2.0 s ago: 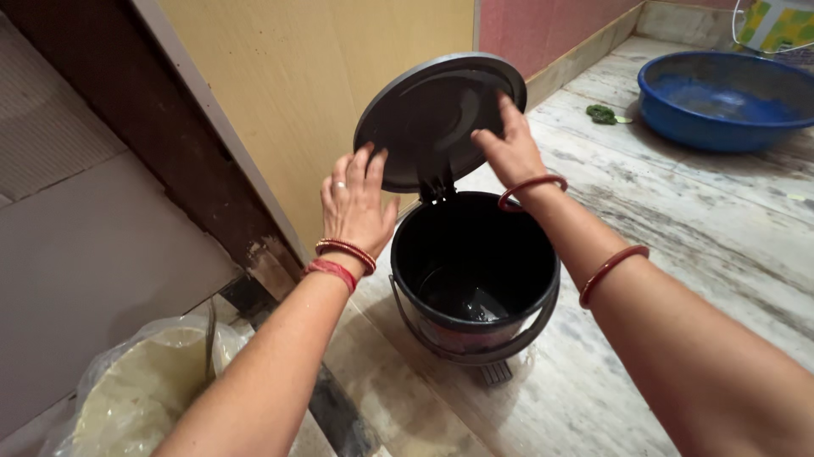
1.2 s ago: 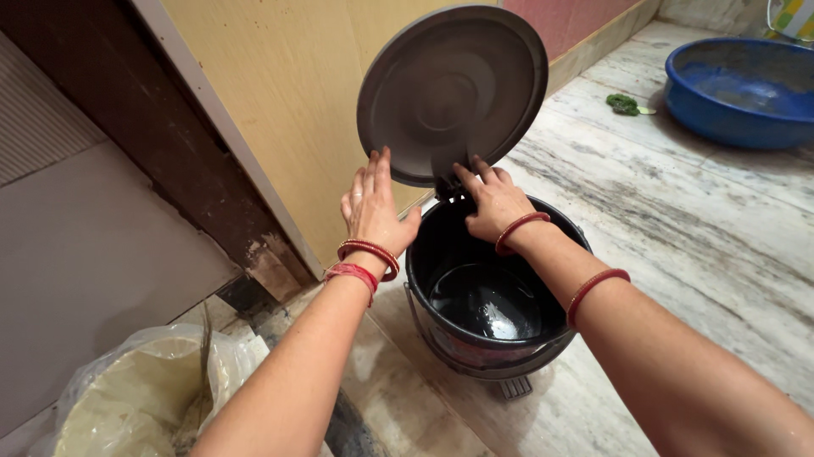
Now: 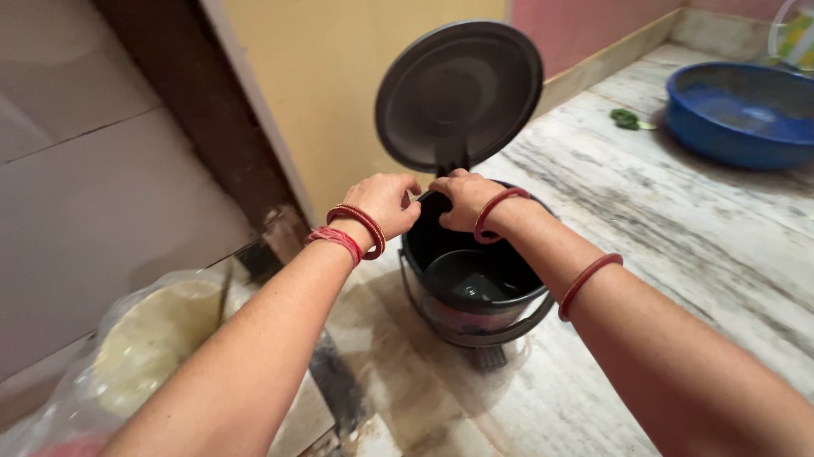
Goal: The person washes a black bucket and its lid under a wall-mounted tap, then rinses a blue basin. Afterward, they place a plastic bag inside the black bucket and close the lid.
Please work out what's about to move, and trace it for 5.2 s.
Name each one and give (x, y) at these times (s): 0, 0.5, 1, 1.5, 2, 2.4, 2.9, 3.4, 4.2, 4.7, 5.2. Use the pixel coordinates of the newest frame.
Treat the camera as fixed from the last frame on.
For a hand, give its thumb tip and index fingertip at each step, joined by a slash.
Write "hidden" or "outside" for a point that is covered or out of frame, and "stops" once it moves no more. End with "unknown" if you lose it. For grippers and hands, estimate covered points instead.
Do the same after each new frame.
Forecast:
clear plastic bag: (45, 429) (45, 429) (45, 429) (45, 429) (45, 429) outside (15, 360) (173, 273) (529, 201) (507, 191) (515, 270)
left hand: (414, 205)/(414, 192) (331, 252)/(332, 242) (291, 277)/(290, 262) (181, 303)/(184, 288) (93, 401)/(100, 378) (98, 437)/(105, 422) (47, 265)/(52, 255) (201, 118)/(198, 113) (476, 146)/(448, 158) (421, 181)/(432, 185) (480, 190)/(489, 197)
right hand: (445, 223)/(431, 187) (355, 263)/(352, 232) (318, 274)/(311, 242) (222, 314)/(204, 280) (117, 383)/(98, 352) (113, 382)/(102, 349) (174, 375)/(181, 314) (206, 235)/(261, 178) (570, 170)/(557, 161) (606, 157)/(589, 159) (566, 232)/(583, 228)

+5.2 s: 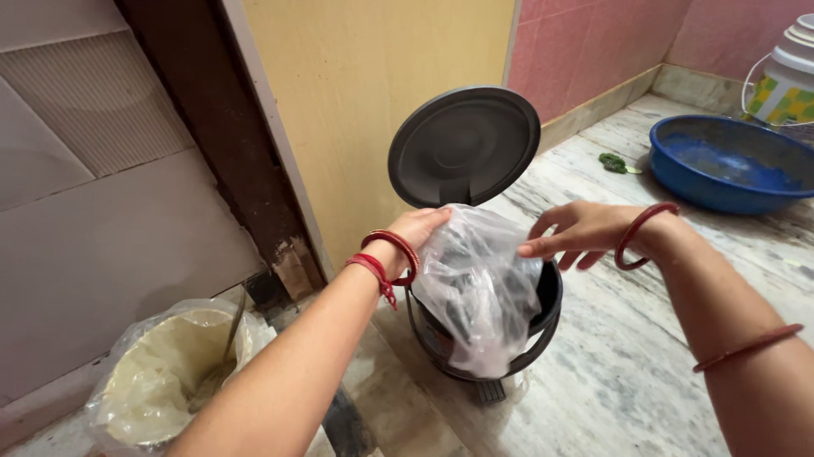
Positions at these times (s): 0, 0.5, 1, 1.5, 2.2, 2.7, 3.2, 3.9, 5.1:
clear plastic bag: (476, 284) (475, 292) (507, 273) (507, 282) (488, 269) (483, 270) (481, 288) (475, 283) (489, 274)
left hand: (448, 211)/(457, 218) (455, 258)/(460, 217) (485, 253)/(452, 197) (464, 306)/(473, 218) (411, 237)/(422, 231) (404, 250)/(422, 213) (401, 267)/(422, 240) (367, 259)/(363, 258) (441, 315)/(440, 301)
right hand: (519, 250)/(538, 248) (529, 249)/(525, 239) (565, 208)/(563, 208) (534, 244)/(537, 212) (553, 254)/(546, 250) (530, 287)/(525, 224) (530, 278)/(526, 241) (586, 249)/(584, 253) (553, 324)/(544, 296)

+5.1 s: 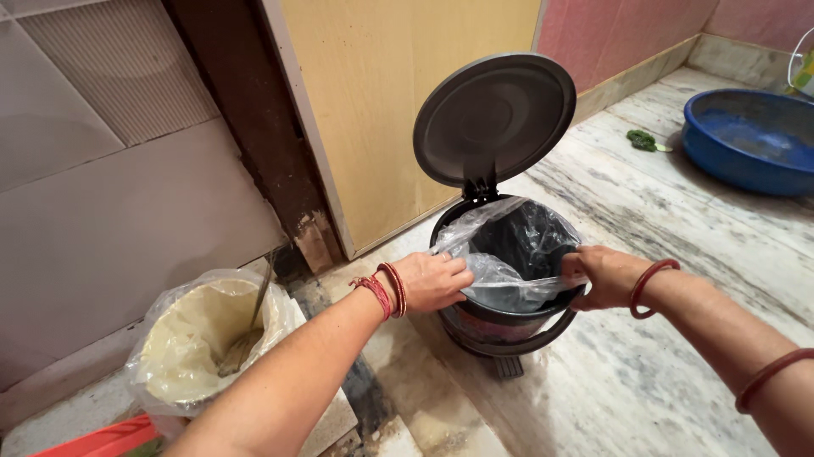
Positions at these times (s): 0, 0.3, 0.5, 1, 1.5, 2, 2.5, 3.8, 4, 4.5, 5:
clear plastic bag: (509, 255) (507, 257) (507, 261) (512, 264) (512, 269) (496, 272) (490, 280) (492, 296) (489, 296) (487, 296) (490, 283)
left hand: (460, 295)/(458, 281) (450, 306)/(458, 301) (453, 312)/(439, 305) (455, 296)/(434, 267) (450, 317)/(446, 230) (472, 244)/(456, 232) (424, 243)/(427, 218) (414, 249)/(428, 234) (408, 260)/(429, 235) (407, 264)/(427, 231) (399, 272)/(406, 265)
right hand: (573, 307)/(565, 278) (567, 308)/(579, 300) (566, 318)/(571, 314) (558, 308)/(585, 311) (579, 279)/(574, 253) (551, 239)/(547, 233) (542, 244)/(546, 224) (542, 262)/(524, 231) (542, 269)/(523, 222) (538, 269)/(518, 224) (548, 249)/(530, 248)

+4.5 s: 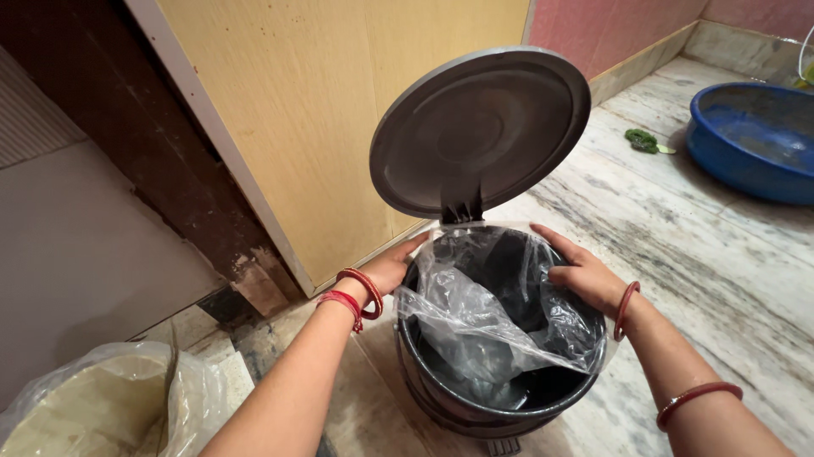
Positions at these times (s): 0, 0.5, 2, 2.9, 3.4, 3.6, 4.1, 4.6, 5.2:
black hinged pedal-bin lid: (480, 131) (480, 131) (480, 131) (528, 200) (530, 190) (522, 175) (507, 160) (506, 150) (494, 150)
clear plastic bag: (496, 308) (501, 295) (522, 271) (527, 282) (529, 280) (519, 272) (509, 282) (504, 293) (508, 273)
left hand: (408, 270)/(430, 234) (400, 279)/(408, 271) (506, 322)/(475, 293) (505, 261)/(509, 252) (510, 254)/(505, 219) (508, 222)/(490, 209) (441, 156)/(430, 172) (427, 153)/(426, 157) (416, 161)/(416, 162)
right hand: (554, 280)/(532, 228) (567, 258)/(545, 255) (544, 319)/(553, 302) (547, 263)/(534, 256) (571, 245)/(558, 230) (591, 207)/(584, 203) (537, 234)/(531, 228) (450, 236)/(444, 222) (414, 225)/(416, 219)

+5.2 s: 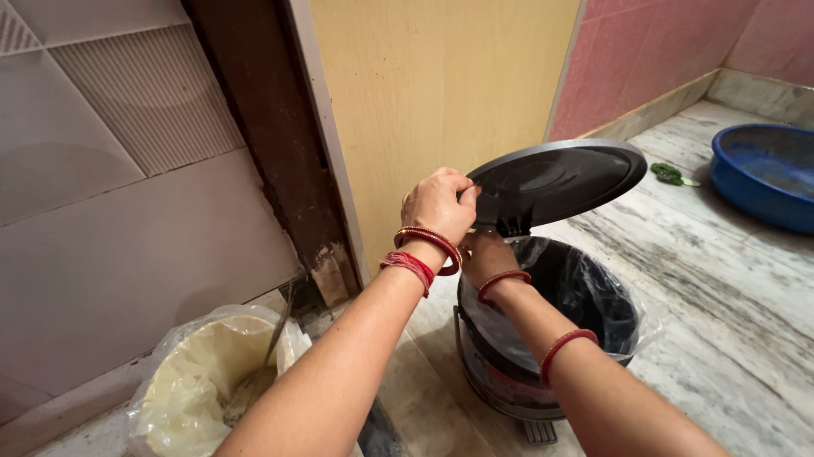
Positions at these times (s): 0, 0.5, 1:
right hand: (459, 251)/(461, 246) (432, 292)/(444, 275) (450, 342)/(453, 312)

